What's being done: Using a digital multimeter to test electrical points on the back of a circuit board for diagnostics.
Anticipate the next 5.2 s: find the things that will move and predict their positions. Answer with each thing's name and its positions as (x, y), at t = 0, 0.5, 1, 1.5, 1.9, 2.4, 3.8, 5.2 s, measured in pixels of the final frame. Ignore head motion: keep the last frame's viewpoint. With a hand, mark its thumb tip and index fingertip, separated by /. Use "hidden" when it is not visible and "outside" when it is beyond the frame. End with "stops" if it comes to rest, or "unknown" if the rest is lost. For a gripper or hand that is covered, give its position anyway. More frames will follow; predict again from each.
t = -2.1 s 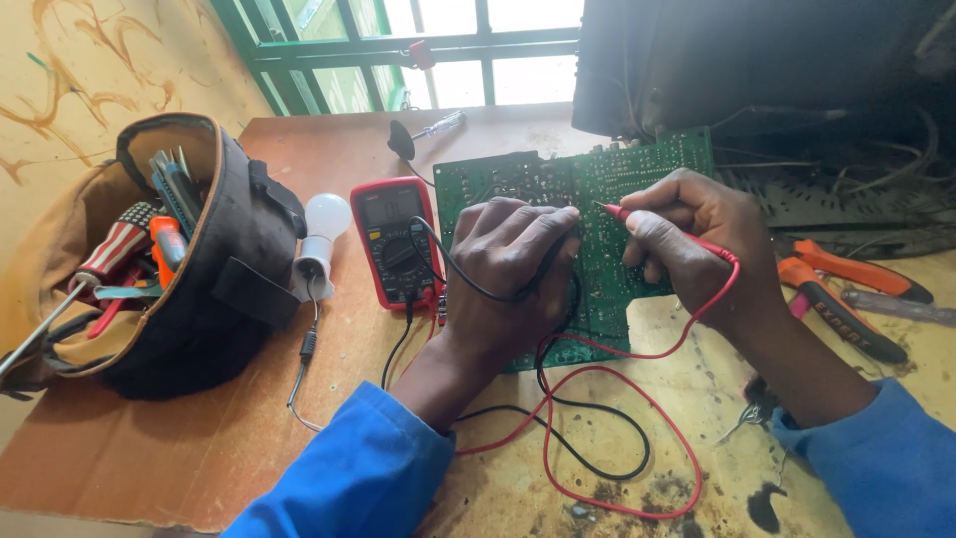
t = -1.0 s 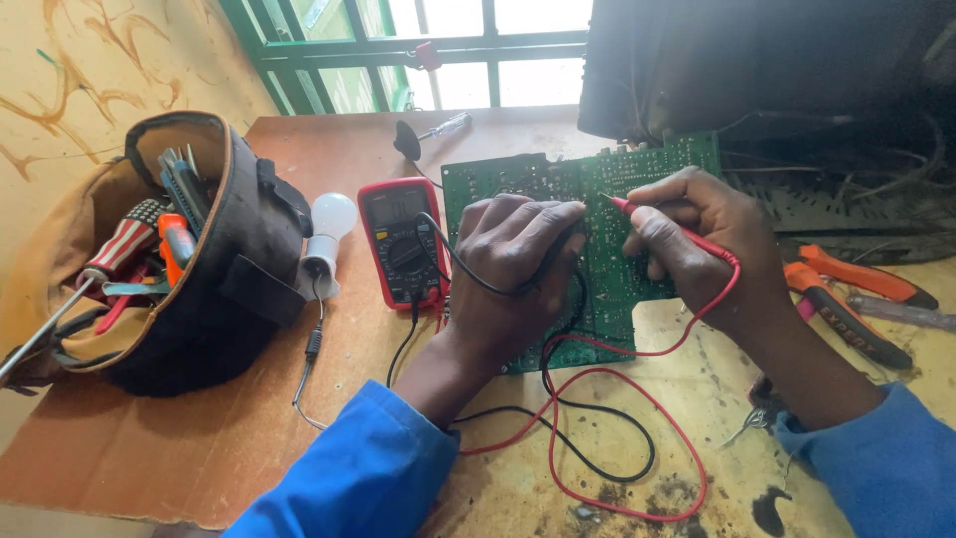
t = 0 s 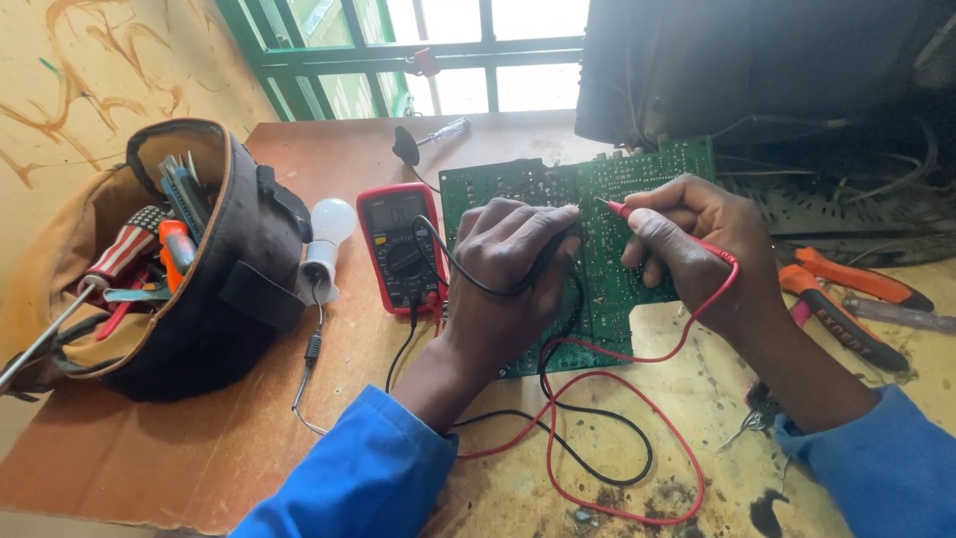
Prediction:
red multimeter probe: (669, 232) (681, 234) (668, 239) (667, 240) (670, 226) (669, 229) (675, 235) (642, 237)
black multimeter probe: (547, 253) (550, 259) (550, 260) (549, 259) (546, 253) (548, 254) (550, 260) (486, 223)
left hand: (574, 236)/(577, 220) (573, 238)/(576, 225) (575, 240)/(579, 229) (573, 241)/(578, 229) (571, 238)/(574, 221) (572, 238)/(575, 220) (574, 244)/(578, 230) (509, 206)/(514, 201)
right hand: (635, 216)/(622, 212) (642, 216)/(634, 213) (624, 233)/(623, 227) (621, 234)/(620, 223) (627, 224)/(619, 203) (636, 219)/(621, 209) (638, 221)/(626, 220) (611, 239)/(611, 235)

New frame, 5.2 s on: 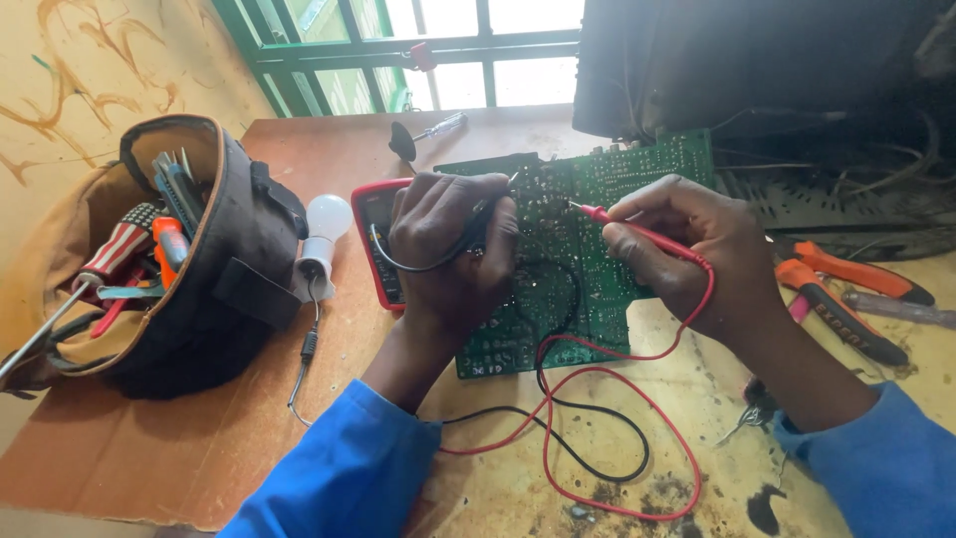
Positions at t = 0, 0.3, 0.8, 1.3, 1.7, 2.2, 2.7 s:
red multimeter probe: (639, 232) (625, 235) (609, 223) (583, 234) stops
right hand: (608, 234)/(608, 230) (597, 239)/(598, 224) (602, 235)/(582, 204) (578, 253)/(552, 215) stops

